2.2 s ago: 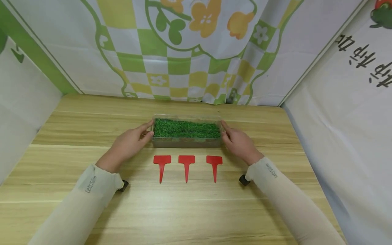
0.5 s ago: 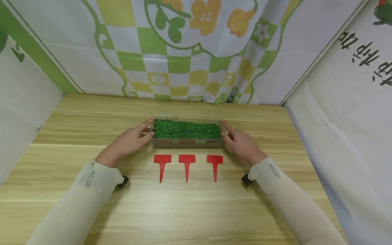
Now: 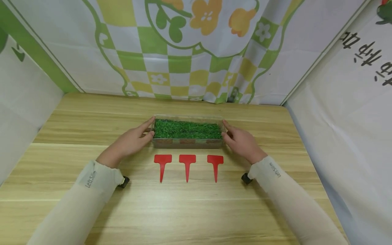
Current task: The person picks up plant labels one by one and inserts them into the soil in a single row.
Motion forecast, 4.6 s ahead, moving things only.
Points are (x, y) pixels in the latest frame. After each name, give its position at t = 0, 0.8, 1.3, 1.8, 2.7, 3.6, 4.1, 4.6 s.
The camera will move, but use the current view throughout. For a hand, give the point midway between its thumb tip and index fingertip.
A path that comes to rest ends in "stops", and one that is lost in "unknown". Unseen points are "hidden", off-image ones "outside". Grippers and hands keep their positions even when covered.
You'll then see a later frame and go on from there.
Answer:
red T-shaped plant label: (163, 163) (163, 163) (163, 163) (163, 163) (163, 163) (163, 163) (162, 166) (162, 145)
left hand: (151, 124) (151, 123) (150, 124) (156, 148) (163, 168) (162, 168) (160, 162) (160, 142)

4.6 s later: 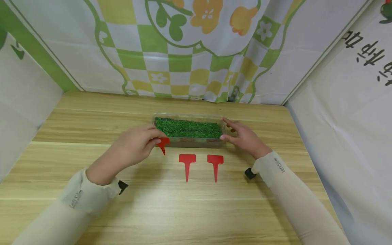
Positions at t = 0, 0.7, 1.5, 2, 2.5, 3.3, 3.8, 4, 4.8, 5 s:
red T-shaped plant label: (162, 144) (166, 125) (167, 123) (168, 124) stops
left hand: (159, 141) (163, 121) (165, 121) (165, 122) (168, 125) (173, 129) (182, 149) (186, 156) (189, 167) (189, 168)

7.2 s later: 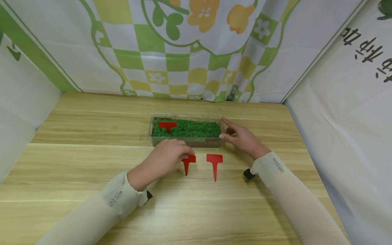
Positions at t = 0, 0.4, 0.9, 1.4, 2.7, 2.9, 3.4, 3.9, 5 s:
red T-shaped plant label: (187, 162) (186, 149) (187, 131) (188, 123) (191, 127) (190, 127) (189, 126) hidden (188, 126)
left hand: (185, 156) (184, 145) (183, 127) (186, 119) (187, 126) (186, 126) (188, 122) (196, 132) (214, 164)

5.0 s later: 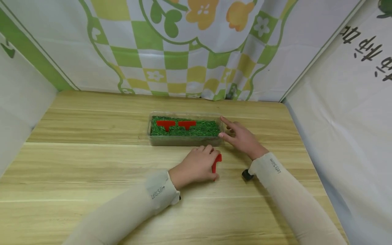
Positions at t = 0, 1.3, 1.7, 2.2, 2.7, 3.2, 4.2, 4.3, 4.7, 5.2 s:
red T-shaped plant label: (216, 161) (216, 163) (218, 162) (217, 163) (211, 160) (209, 144) (207, 120) (208, 120) (208, 122) (209, 125)
left hand: (213, 164) (214, 168) (214, 166) (214, 159) (209, 154) (207, 140) (204, 117) (204, 117) (205, 118) (206, 120)

